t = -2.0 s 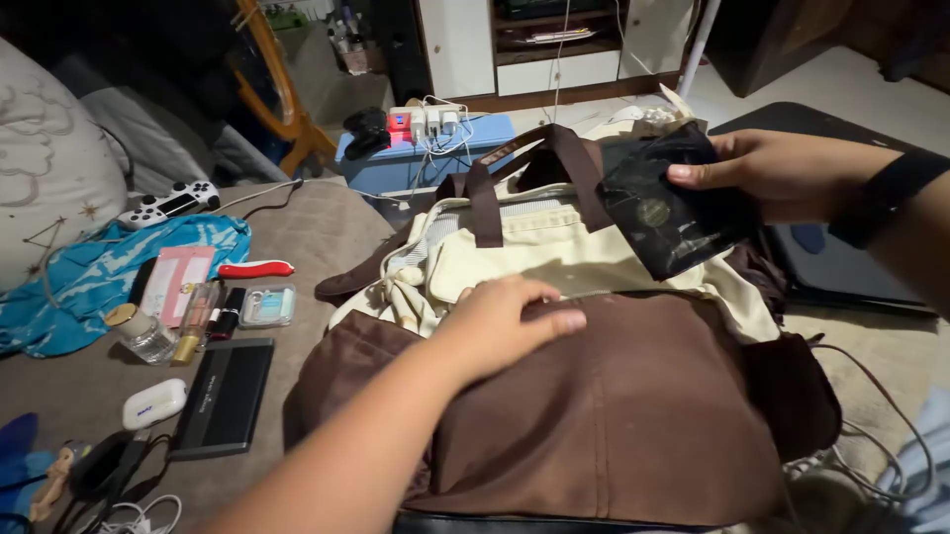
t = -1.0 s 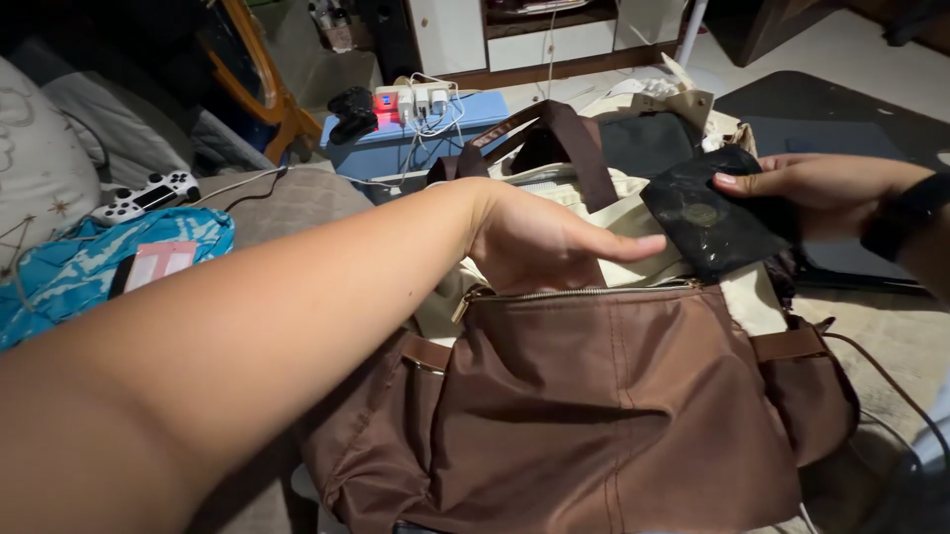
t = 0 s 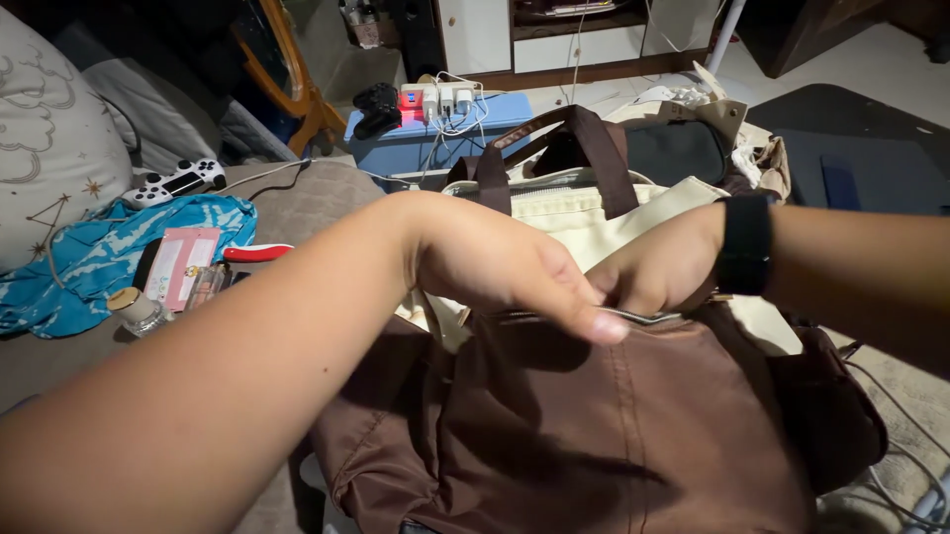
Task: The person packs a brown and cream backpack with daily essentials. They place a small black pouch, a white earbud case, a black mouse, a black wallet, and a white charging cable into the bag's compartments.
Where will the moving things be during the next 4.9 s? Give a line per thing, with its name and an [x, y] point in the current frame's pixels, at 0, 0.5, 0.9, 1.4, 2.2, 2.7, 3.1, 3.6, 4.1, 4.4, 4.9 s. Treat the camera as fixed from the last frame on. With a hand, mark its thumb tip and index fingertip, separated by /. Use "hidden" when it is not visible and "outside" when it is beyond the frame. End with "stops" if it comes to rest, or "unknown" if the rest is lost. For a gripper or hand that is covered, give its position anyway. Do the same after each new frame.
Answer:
brown and cream backpack: [594, 356] [594, 351] [599, 351] [606, 347] [565, 337] [568, 338] [555, 341] stops
left hand: [604, 331]/[591, 338] [572, 291]/[575, 310] [578, 267]/[575, 287] [712, 330]/[699, 286] [727, 320]/[713, 305] [652, 280]/[630, 283] [719, 283]/[699, 278] [693, 298]/[679, 306] [733, 286]/[694, 282] [672, 299]/[635, 294] [441, 292]/[403, 310]
right hand: [626, 337]/[613, 342] [592, 296]/[589, 310] [665, 141]/[639, 223] [748, 304]/[733, 271] [719, 336]/[725, 314] [752, 324]/[744, 322] [708, 315]/[717, 300] [714, 313]/[740, 310] [735, 313]/[766, 314] [735, 310]/[751, 313] [723, 322]/[740, 320]

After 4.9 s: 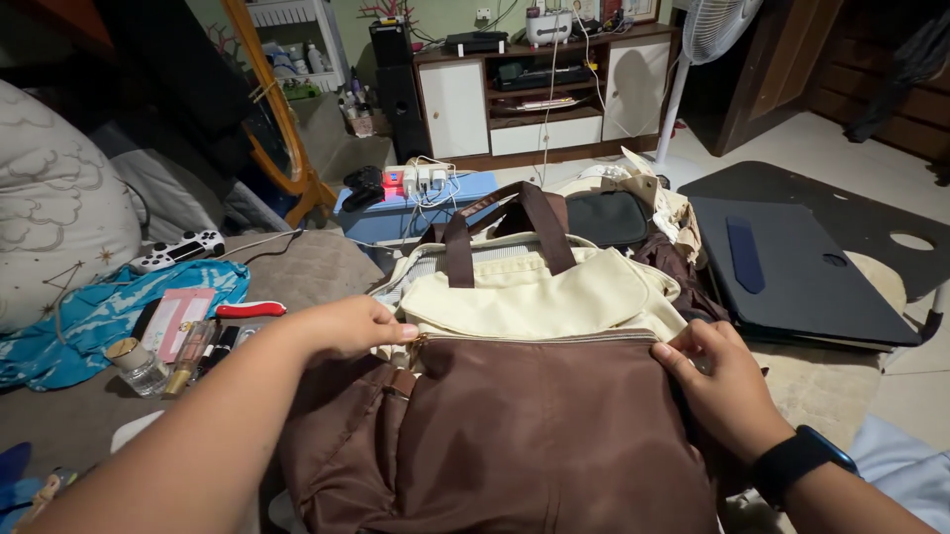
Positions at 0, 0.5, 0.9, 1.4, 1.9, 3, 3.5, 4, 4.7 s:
black zip organizer case with grey lining: [603, 218] [603, 218] [603, 218] [603, 218] [603, 218] [605, 203] [706, 109] [584, 251] [521, 331]
left hand: [414, 334]/[381, 353] [548, 336]/[520, 278] [537, 374]/[514, 338] [538, 371]/[514, 337] [539, 371]/[513, 339] [544, 353]/[527, 321] [543, 352]/[526, 322] [489, 303]/[529, 268] [442, 307]/[547, 280]
right hand: [656, 353]/[672, 351] [610, 328]/[627, 274] [569, 385]/[565, 346] [568, 378]/[564, 346] [615, 211]/[621, 177] [629, 194]/[647, 194] [801, 76]/[788, 83] [709, 240]/[686, 248] [513, 427]/[511, 270]

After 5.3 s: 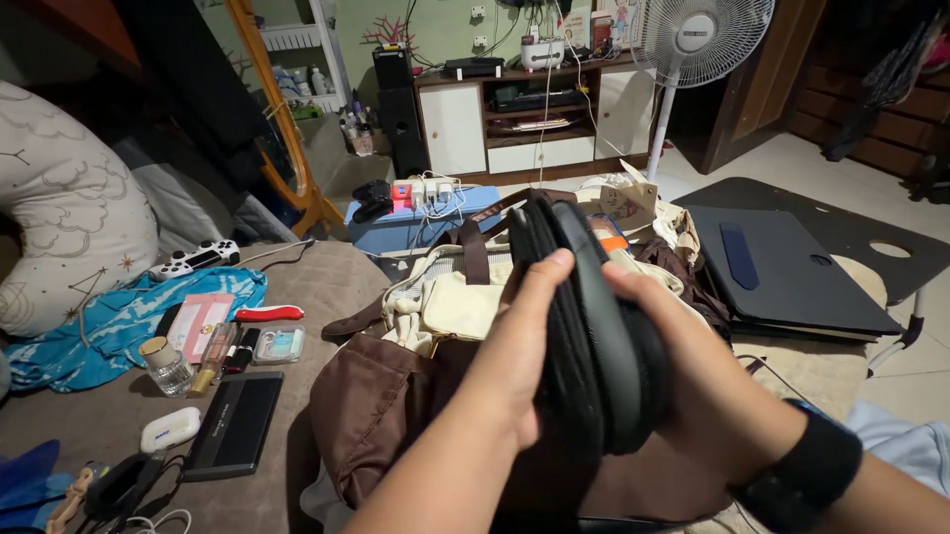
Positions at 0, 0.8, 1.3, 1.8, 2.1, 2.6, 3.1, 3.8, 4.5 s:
black zip organizer case with grey lining: [586, 326] [553, 388] [600, 334] [613, 335] [608, 336] [562, 371] [559, 386] [556, 403] [556, 403]
left hand: [560, 256]/[584, 266] [430, 359]/[481, 342] [564, 282]/[579, 287] [570, 282]/[576, 273] [584, 269]/[589, 266] [432, 340]/[498, 330] [450, 329]/[443, 317] [544, 387]/[533, 341] [548, 386]/[536, 340]
right hand: [616, 274]/[567, 305] [658, 373]/[630, 388] [628, 286]/[578, 309] [613, 315]/[589, 288] [614, 321]/[595, 275] [681, 357]/[666, 356] [675, 369]/[698, 322] [601, 385]/[590, 338] [608, 386]/[595, 344]

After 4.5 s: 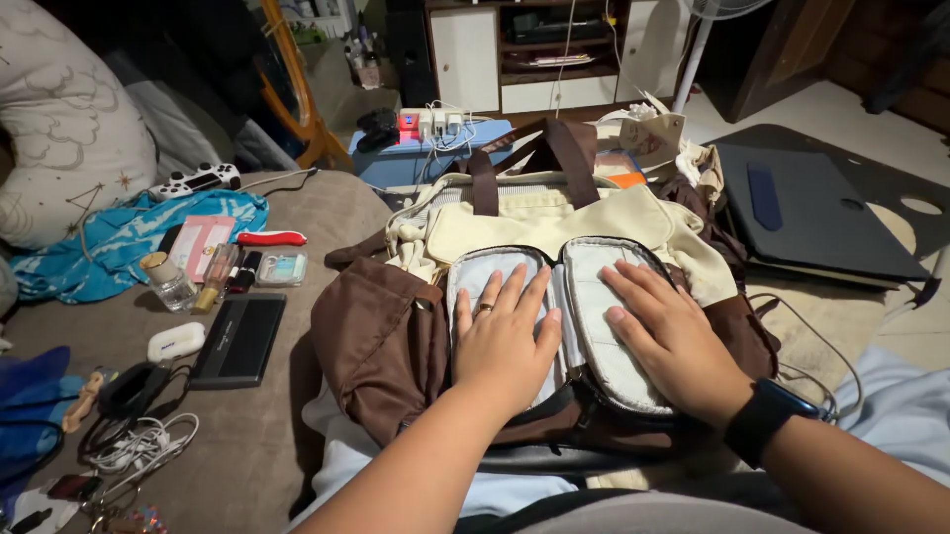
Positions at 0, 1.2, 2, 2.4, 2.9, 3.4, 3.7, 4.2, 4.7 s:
white earbud case: [175, 343] [179, 348] [154, 323] [268, 207] [599, 177] [597, 232] [572, 277] stops
left hand: [555, 317]/[544, 271] [194, 357]/[193, 323] [196, 340]/[186, 301] [350, 237]/[335, 180] [611, 251]/[607, 186] [504, 242]/[464, 209] [477, 288]/[441, 279] [462, 276]/[512, 283] [469, 256]/[537, 274]
right hand: [616, 318]/[605, 277] [568, 210]/[561, 195] [576, 200]/[561, 200] [645, 198]/[610, 199] [711, 196]/[661, 211] [629, 253]/[614, 261] [598, 285]/[595, 298] [604, 284]/[604, 299] [597, 294]/[601, 298]

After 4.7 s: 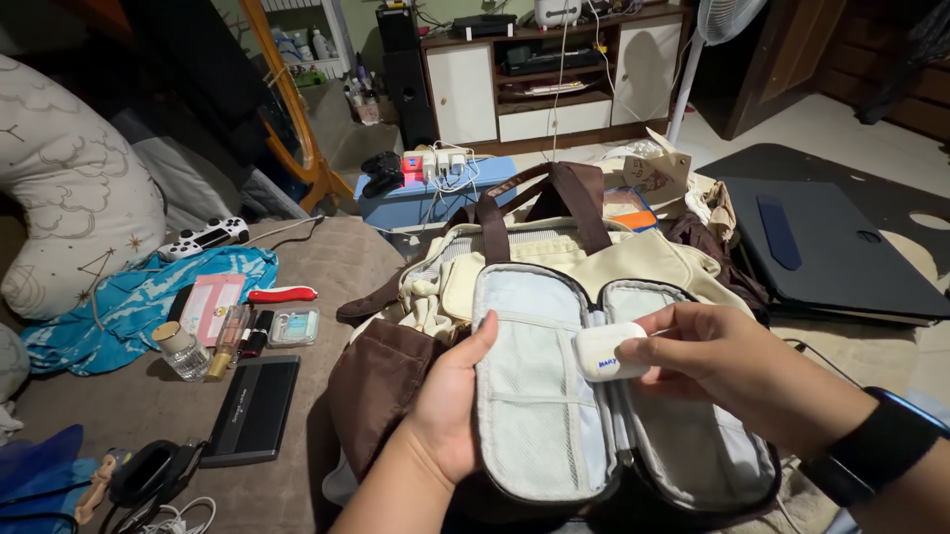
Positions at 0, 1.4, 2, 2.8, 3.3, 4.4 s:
black zip organizer case with grey lining: [612, 389] [606, 395] [608, 394] [610, 389] [587, 391] [583, 394]
white earbud case: [612, 352] [599, 367] [598, 370] [595, 364] [530, 380] [500, 385]
left hand: [493, 315]/[563, 330] [530, 337]/[553, 361] [549, 352]/[561, 351] [552, 355]/[561, 349] [533, 366]/[545, 361] [525, 378]/[536, 368]
right hand: [626, 347]/[629, 348] [613, 347]/[621, 366] [604, 354]/[621, 368] [597, 344]/[609, 358] [547, 382]/[570, 383] [576, 398]/[541, 378]

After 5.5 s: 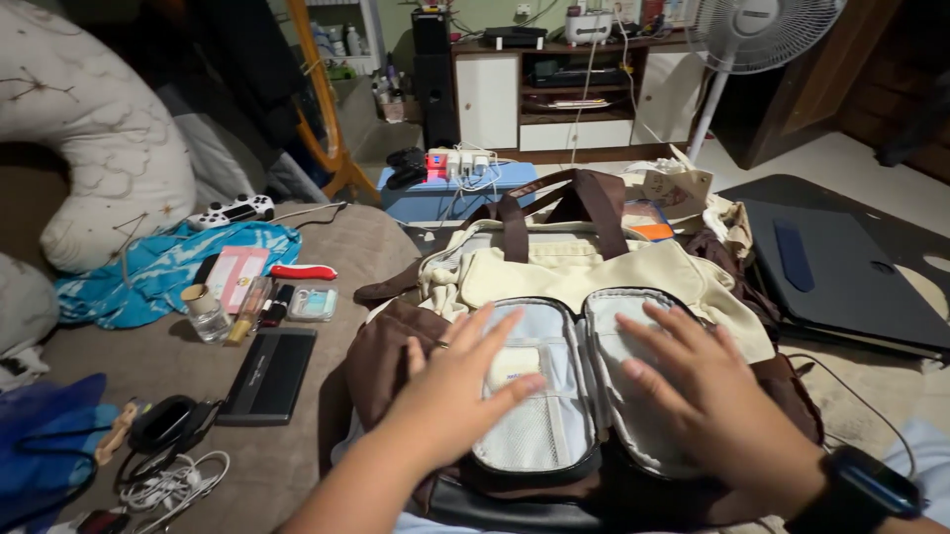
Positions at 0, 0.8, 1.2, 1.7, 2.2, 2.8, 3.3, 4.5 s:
small glossy black oval case: [163, 420] [139, 432] [144, 423] [136, 409] [250, 296] [642, 280] [668, 284] [683, 380]
left hand: [534, 383]/[518, 310] [163, 444]/[145, 409] [180, 437]/[156, 407] [183, 420]/[150, 394] [293, 327]/[275, 269] [608, 324]/[623, 243] [635, 334]/[653, 255] [527, 472]/[561, 442]
right hand: [630, 371]/[612, 315] [434, 273]/[439, 254] [411, 267]/[399, 266] [438, 254]/[421, 260] [526, 232]/[498, 241] [767, 225]/[696, 241] [676, 274]/[647, 293] [703, 381]/[693, 405]

